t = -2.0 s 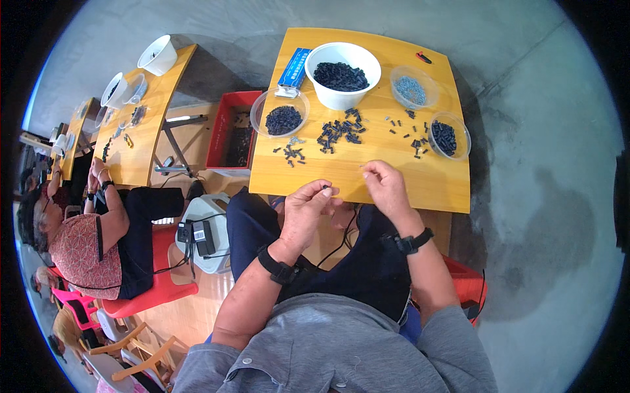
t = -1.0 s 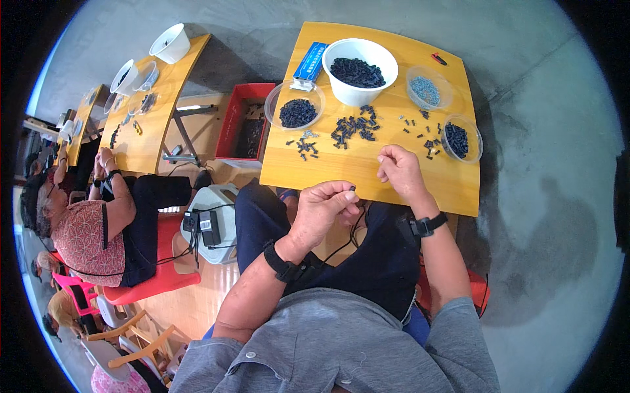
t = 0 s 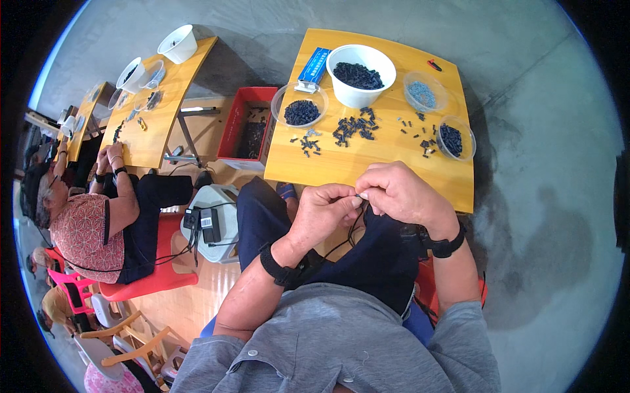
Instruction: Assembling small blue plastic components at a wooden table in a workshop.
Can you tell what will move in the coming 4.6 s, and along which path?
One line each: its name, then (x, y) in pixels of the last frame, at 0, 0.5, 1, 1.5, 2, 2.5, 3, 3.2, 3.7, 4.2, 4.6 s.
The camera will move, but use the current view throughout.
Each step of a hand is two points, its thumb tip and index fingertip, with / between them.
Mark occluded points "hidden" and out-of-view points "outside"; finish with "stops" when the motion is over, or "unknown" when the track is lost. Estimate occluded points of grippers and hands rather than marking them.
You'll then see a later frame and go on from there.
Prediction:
small dark blue plastic shell: (358, 189) (358, 196) (363, 199) (364, 197) (365, 205) (366, 212) (351, 205) (349, 198) (347, 189) stops
small dark blue plastic shell: hidden hidden hidden hidden hidden hidden hidden (352, 142) (364, 168) (355, 188) (354, 191)
left hand: (356, 199)/(359, 196) (357, 201)/(362, 199) (360, 206)/(365, 201) (359, 203)/(365, 199) (360, 205)/(365, 203) (364, 217)/(367, 217) (351, 208)/(354, 209) (348, 203)/(352, 202) (345, 195)/(350, 190) (347, 198)/(354, 194) (349, 198)/(354, 194)
right hand: (367, 190)/(363, 194) (367, 196)/(364, 195) (371, 204)/(372, 198) (373, 201)/(373, 196) (371, 205)/(370, 201) (360, 162)/(361, 162) (347, 148)/(353, 146) (354, 146)/(358, 147) (371, 169)/(366, 166) (364, 188)/(359, 184) (362, 191)/(360, 187)

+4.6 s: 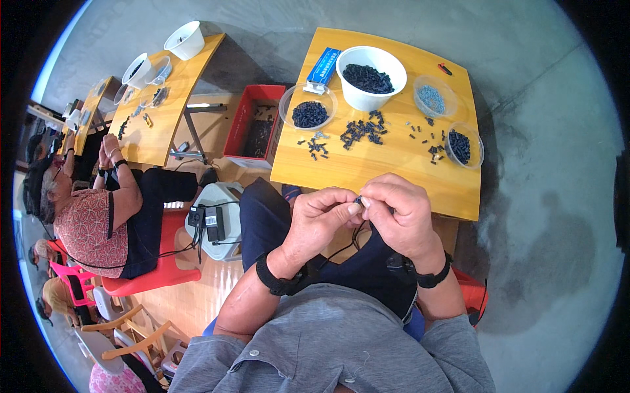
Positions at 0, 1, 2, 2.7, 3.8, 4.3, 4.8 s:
small dark blue plastic shell: hidden hidden hidden hidden hidden (363, 159) (354, 193)
left hand: (355, 206)/(361, 202) (365, 204)/(370, 200) (376, 231)/(387, 223) (352, 200)/(352, 190) (344, 177)/(346, 172) (344, 178)/(346, 172) (350, 194)/(352, 197)
right hand: (369, 200)/(367, 196) (394, 188)/(384, 196) (365, 208)/(350, 229) (461, 143)/(467, 154) (355, 145)/(352, 142) (367, 161)/(363, 158) (360, 191)/(356, 195)

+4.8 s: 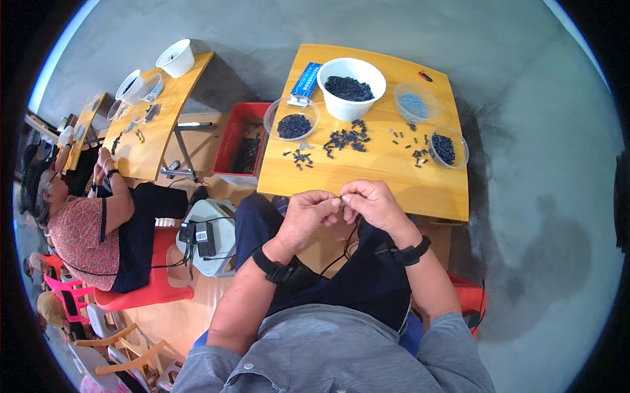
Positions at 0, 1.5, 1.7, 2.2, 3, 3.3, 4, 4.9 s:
tiny light blue plastic insert: hidden hidden hidden (351, 195) (346, 206) stops
left hand: (335, 199)/(338, 202) (332, 207)/(335, 207) (334, 200)/(337, 199) (343, 206)/(346, 203) (343, 213)/(347, 211) (344, 214)/(347, 212) (343, 214)/(348, 211) (344, 209)/(349, 209)
right hand: (346, 196)/(342, 200) (377, 133)/(379, 132) (382, 140)/(380, 142) (359, 191)/(352, 193) (354, 206)/(350, 208) (350, 207)/(345, 207) (352, 210)/(351, 205) (352, 209)/(350, 203)

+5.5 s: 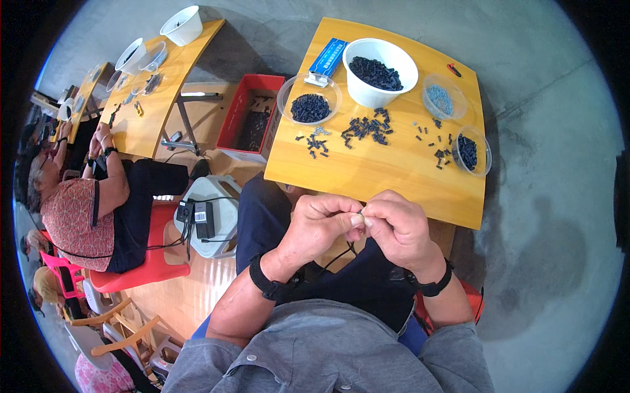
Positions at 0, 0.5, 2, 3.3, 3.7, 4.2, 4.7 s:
small dark blue plastic shell: (367, 214) (369, 215) (362, 217) hidden hidden (373, 219) (380, 239)
small dark blue plastic shell: hidden hidden (367, 216) hidden hidden (375, 215) (381, 237)
left hand: (362, 219)/(365, 218) (366, 220)/(369, 220) (359, 220)/(364, 219) (367, 220)/(374, 219) (371, 220)/(377, 220) (369, 226)/(375, 224) (377, 242)/(385, 240)
right hand: (368, 219)/(368, 216) (364, 161)/(365, 159) (377, 215)/(374, 211) (375, 217)/(376, 212) (380, 217)/(378, 212) (394, 203)/(372, 233) (392, 222)/(378, 259)

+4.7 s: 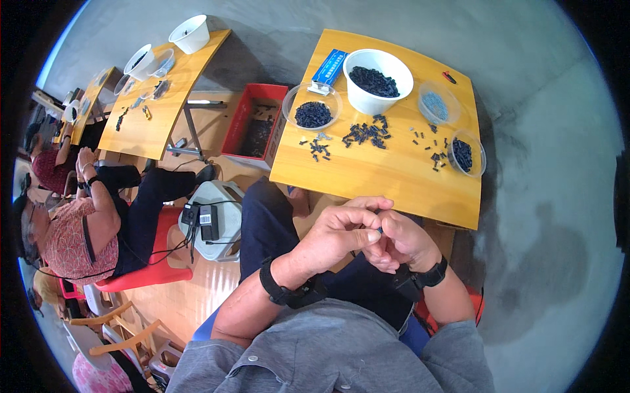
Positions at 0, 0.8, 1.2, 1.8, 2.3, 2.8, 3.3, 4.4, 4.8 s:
small dark blue plastic shell: hidden hidden hidden hidden hidden hidden hidden (352, 155) (339, 155)
left hand: (377, 234)/(384, 231) (369, 226)/(379, 221) (366, 211)/(369, 194) (345, 181)/(345, 177) (346, 182)/(347, 178) (346, 181)/(347, 178) (345, 182)/(346, 178) (348, 164)/(350, 156) (338, 158)/(341, 153)
right hand: (390, 214)/(378, 252) (372, 210)/(374, 236) (451, 154)/(450, 171) (366, 130)/(369, 130) (355, 126)/(361, 128) (364, 126)/(361, 126) (360, 130)/(359, 127) (359, 157)/(354, 158) (350, 151)/(345, 154)

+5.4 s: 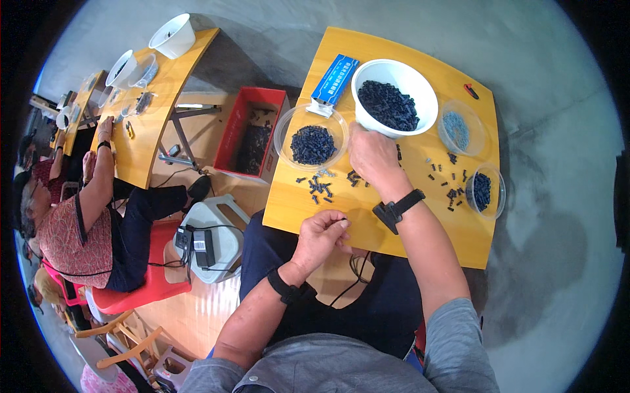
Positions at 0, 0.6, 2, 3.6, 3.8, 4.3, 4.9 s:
small dark blue plastic shell: (344, 211) (345, 220) (344, 218) (371, 262) (371, 268) (370, 283) hidden
tiny light blue plastic insert: hidden hidden hidden (384, 261) (381, 272) (372, 283) hidden
left hand: (345, 222)/(347, 221) (344, 224)/(347, 222) (342, 222)/(345, 219) (366, 270)/(371, 259) (366, 275)/(372, 263) (366, 284)/(373, 280) (365, 283)/(371, 280)
right hand: (359, 141)/(359, 135) (370, 148)/(371, 148) (373, 152)/(376, 156) (392, 263)/(386, 264) (390, 273)/(385, 275) (381, 289)/(380, 288) (376, 289)/(373, 285)

